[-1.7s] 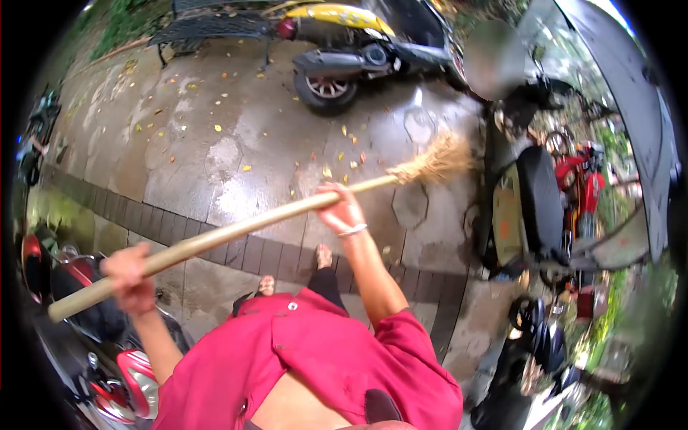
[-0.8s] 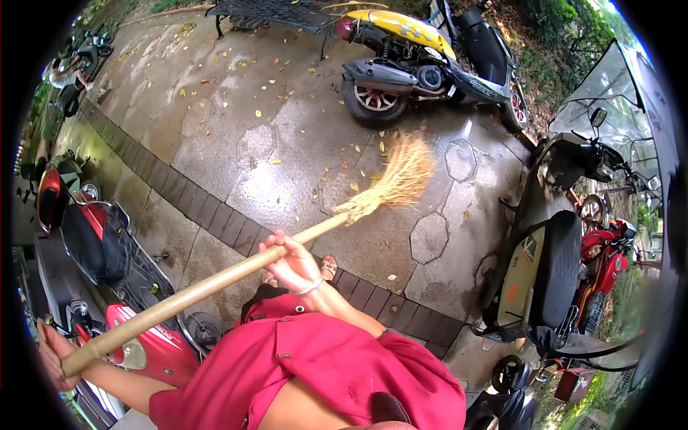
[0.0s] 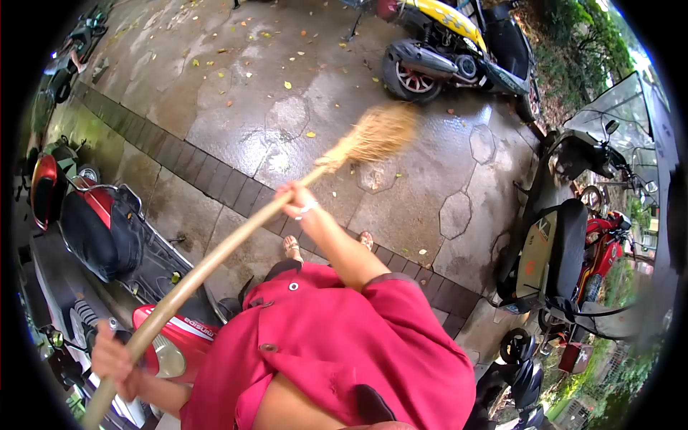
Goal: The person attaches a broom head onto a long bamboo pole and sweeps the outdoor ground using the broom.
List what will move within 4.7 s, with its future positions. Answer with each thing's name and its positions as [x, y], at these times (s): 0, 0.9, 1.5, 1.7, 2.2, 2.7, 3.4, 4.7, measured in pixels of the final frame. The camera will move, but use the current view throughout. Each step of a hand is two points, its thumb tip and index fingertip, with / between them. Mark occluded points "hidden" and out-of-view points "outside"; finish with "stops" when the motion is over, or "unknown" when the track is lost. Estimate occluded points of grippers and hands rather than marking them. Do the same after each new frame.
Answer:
straw broom with long bamboo handle: [256, 221] [275, 279] [127, 160] [105, 115] [151, 81] [138, 99] [123, 126] [155, 163]
left hand: [122, 380]/[124, 376] [117, 245]/[129, 247] [30, 195]/[33, 205] unknown
right hand: [286, 182]/[289, 186] [352, 279]/[347, 277] [181, 151]/[182, 154] [153, 101]/[152, 105] [209, 73]/[208, 76] unknown

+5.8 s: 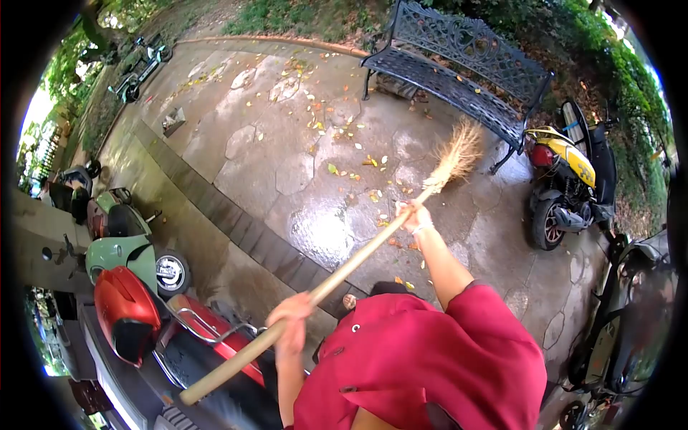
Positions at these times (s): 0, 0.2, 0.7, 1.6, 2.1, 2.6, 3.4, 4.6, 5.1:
straw broom with long bamboo handle: [371, 246] [363, 230] [244, 144] [280, 211] [243, 181] [214, 155] [206, 119] [168, 94] [157, 60]
left hand: [298, 319]/[301, 314] [315, 258]/[320, 249] [162, 169]/[174, 172] [216, 133]/[217, 136] unknown
right hand: [410, 201]/[406, 205] [407, 196]/[402, 199] [277, 139]/[276, 142] [348, 263]/[343, 262] unknown

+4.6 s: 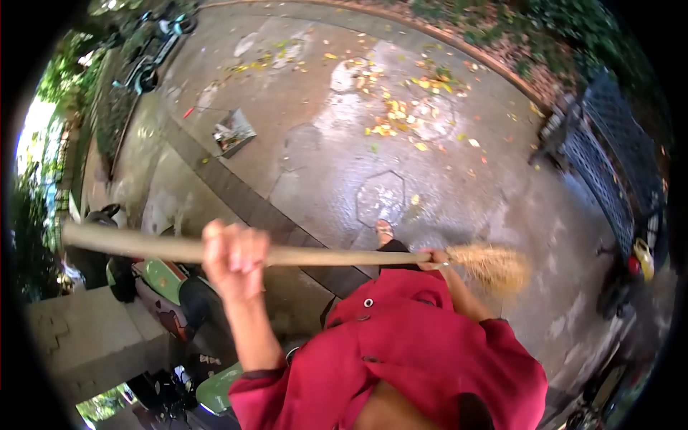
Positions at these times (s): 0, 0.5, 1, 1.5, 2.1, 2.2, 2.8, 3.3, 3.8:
straw broom with long bamboo handle: [355, 258] [244, 112] [240, 140] [182, 84] [276, 73] [316, 64] outside [299, 1] [231, 6]
left hand: [215, 239]/[224, 255] [93, 208]/[104, 207] [160, 90]/[161, 95] [74, 137]/[79, 138] [184, 58]/[184, 62] [230, 27]/[230, 33] outside outside [133, 36]/[135, 44]
right hand: [422, 250]/[420, 250] [321, 85]/[323, 88] [332, 175]/[332, 175] [221, 79]/[221, 81] [350, 91]/[348, 92] [393, 100]/[387, 99] [363, 3]/[361, 4] [341, 24]/[341, 24] [260, 12]/[262, 13]

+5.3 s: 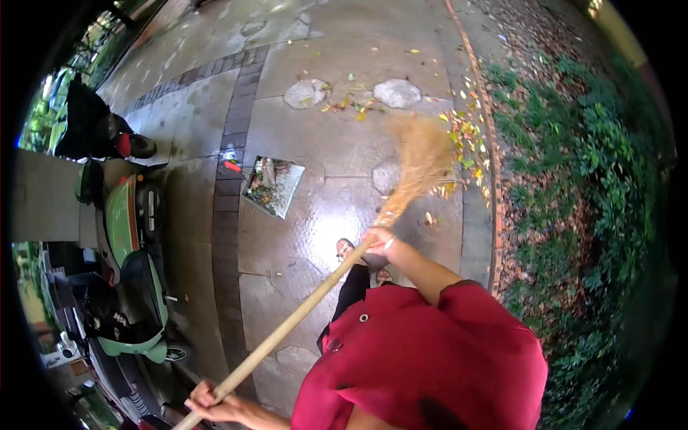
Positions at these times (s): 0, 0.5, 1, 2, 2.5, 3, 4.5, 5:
straw broom with long bamboo handle: [328, 283] [287, 206] [253, 132] [210, 49] [211, 39] [219, 11] hidden outside

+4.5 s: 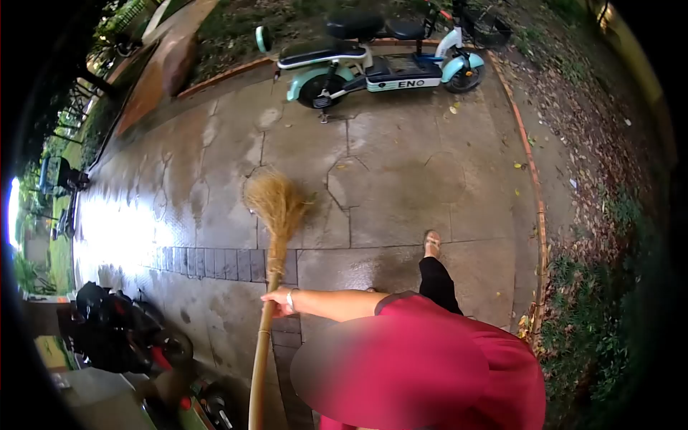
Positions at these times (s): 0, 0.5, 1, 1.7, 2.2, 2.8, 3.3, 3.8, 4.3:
straw broom with long bamboo handle: hidden [440, 188] [489, 97] [486, 191] [503, 229] [508, 358] [488, 366] [485, 398] [504, 423]

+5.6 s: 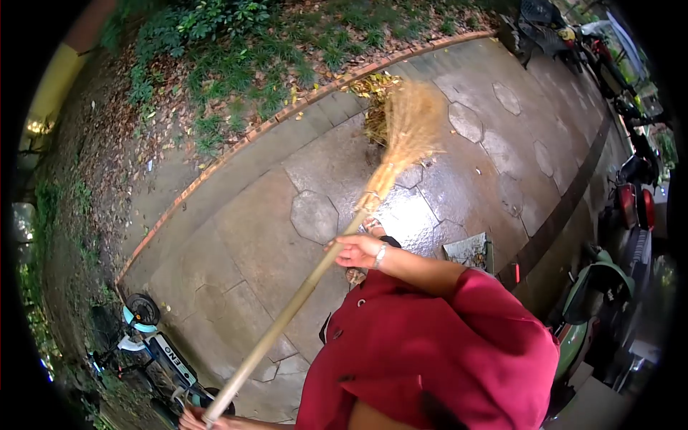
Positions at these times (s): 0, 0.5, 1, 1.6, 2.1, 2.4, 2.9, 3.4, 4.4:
straw broom with long bamboo handle: [310, 284] [283, 188] [267, 109] [275, 96] [300, 114] [244, 110] [260, 142] [176, 182] [255, 177]

